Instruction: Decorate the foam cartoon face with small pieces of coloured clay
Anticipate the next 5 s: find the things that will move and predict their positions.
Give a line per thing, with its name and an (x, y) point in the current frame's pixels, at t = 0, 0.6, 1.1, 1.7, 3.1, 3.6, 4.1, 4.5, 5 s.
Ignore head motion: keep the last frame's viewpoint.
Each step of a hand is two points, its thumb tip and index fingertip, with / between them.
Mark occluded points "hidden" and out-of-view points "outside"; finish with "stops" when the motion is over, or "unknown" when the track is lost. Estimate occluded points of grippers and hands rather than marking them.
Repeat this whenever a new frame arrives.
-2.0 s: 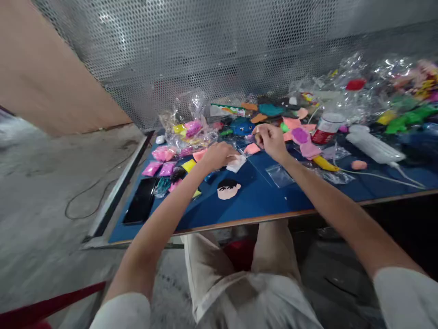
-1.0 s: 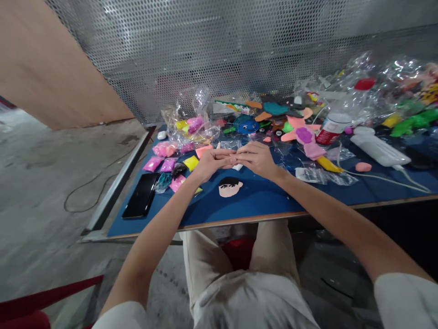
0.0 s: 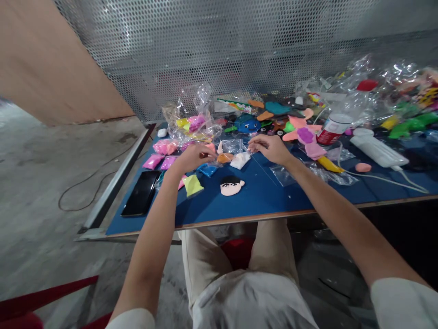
foam cartoon face with black hair: (231, 186) (231, 186) (231, 186) (227, 150) (226, 150) (235, 154) (236, 156) stops
small piece of pale clay: (249, 144) (247, 143) (247, 148) (248, 145) (244, 142) (246, 136) (245, 142) (239, 147) hidden
left hand: (214, 158)/(217, 161) (224, 166)/(225, 166) (234, 179)/(233, 179) (223, 145)/(225, 146) (224, 145)/(223, 144) (231, 153)/(226, 152) (234, 160)/(234, 154) (238, 159)/(234, 155) (239, 157)/(238, 151)
right hand: (250, 144)/(247, 145) (248, 144)/(244, 148) (246, 146)/(245, 151) (247, 144)/(247, 144) (243, 144)/(242, 143) (246, 138)/(243, 137) (244, 141)/(242, 139) (237, 145)/(237, 147) (236, 146)/(234, 150)

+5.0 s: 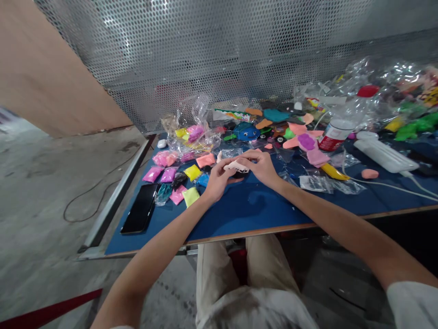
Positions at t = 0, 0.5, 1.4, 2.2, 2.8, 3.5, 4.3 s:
left hand: (239, 169)/(238, 161) (235, 160)/(234, 163) (233, 158)/(233, 160) (237, 162)/(236, 164) (236, 161)/(236, 168) (238, 164)/(238, 165) (237, 167)/(230, 152)

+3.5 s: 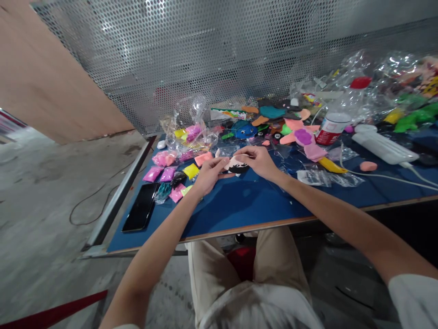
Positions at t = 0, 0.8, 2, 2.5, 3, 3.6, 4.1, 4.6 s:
left hand: (234, 160)/(234, 162) (233, 164)/(226, 149) (234, 162)/(228, 158) (229, 157)/(228, 152) (235, 161)/(234, 161) (236, 163)/(234, 159) (229, 157)/(228, 155) (231, 158)/(230, 158)

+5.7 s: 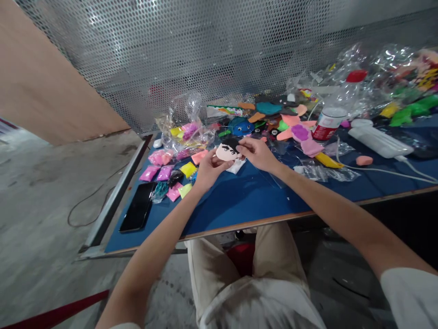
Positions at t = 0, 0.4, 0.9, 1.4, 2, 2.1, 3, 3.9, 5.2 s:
foam cartoon face with black hair: (229, 150) (228, 152) (224, 153) (226, 150) (230, 149) (229, 149) (229, 144) (229, 146) (231, 160)
left hand: (235, 163)/(229, 151) (237, 164)/(229, 154) (236, 162)/(223, 149) (233, 161)/(222, 145) (221, 149)/(223, 151) (222, 150)/(223, 152) (225, 155)/(221, 143) (223, 157)/(222, 139) (226, 155)/(227, 157)
right hand: (233, 148)/(237, 151) (233, 148)/(233, 150) (229, 152)/(232, 155) (231, 148)/(233, 151) (233, 149)/(233, 150) (233, 149)/(234, 149) (235, 145)/(234, 145) (232, 151)/(231, 146) (231, 154)/(226, 148)

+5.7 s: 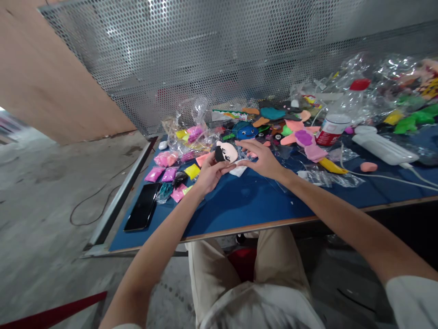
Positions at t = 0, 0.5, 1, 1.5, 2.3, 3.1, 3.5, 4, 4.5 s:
foam cartoon face with black hair: (227, 154) (219, 157) (219, 158) (221, 159) (225, 162) (229, 165) (226, 163) (218, 157) (217, 157)
left hand: (230, 163)/(226, 153) (224, 151)/(221, 153) (225, 150)/(220, 152) (228, 151)/(222, 154) (239, 160)/(228, 159) (242, 168)/(236, 164) (238, 161)/(230, 157) (222, 148)/(217, 151) (221, 147)/(218, 150)
right hand: (237, 164)/(230, 142) (236, 163)/(230, 139) (228, 177)/(228, 142) (229, 173)/(223, 144) (230, 173)/(222, 148) (230, 171)/(219, 154) (237, 166)/(226, 141) (235, 173)/(227, 140) (228, 179)/(225, 145)

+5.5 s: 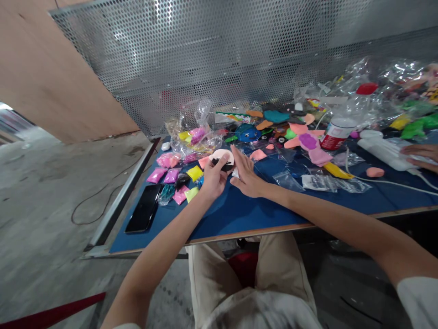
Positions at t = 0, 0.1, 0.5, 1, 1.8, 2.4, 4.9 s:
foam cartoon face with black hair: (222, 160) (223, 160) (224, 160) (225, 160) (226, 164) (228, 163) (230, 173)
left hand: (230, 152)/(224, 154) (230, 152)/(225, 155) (236, 157)/(228, 157) stops
right hand: (229, 182)/(230, 145) (232, 180)/(235, 143) (232, 183)/(236, 145) (237, 184)/(229, 149) (234, 176)/(224, 153) (231, 172)/(224, 155) (233, 174)/(226, 170)

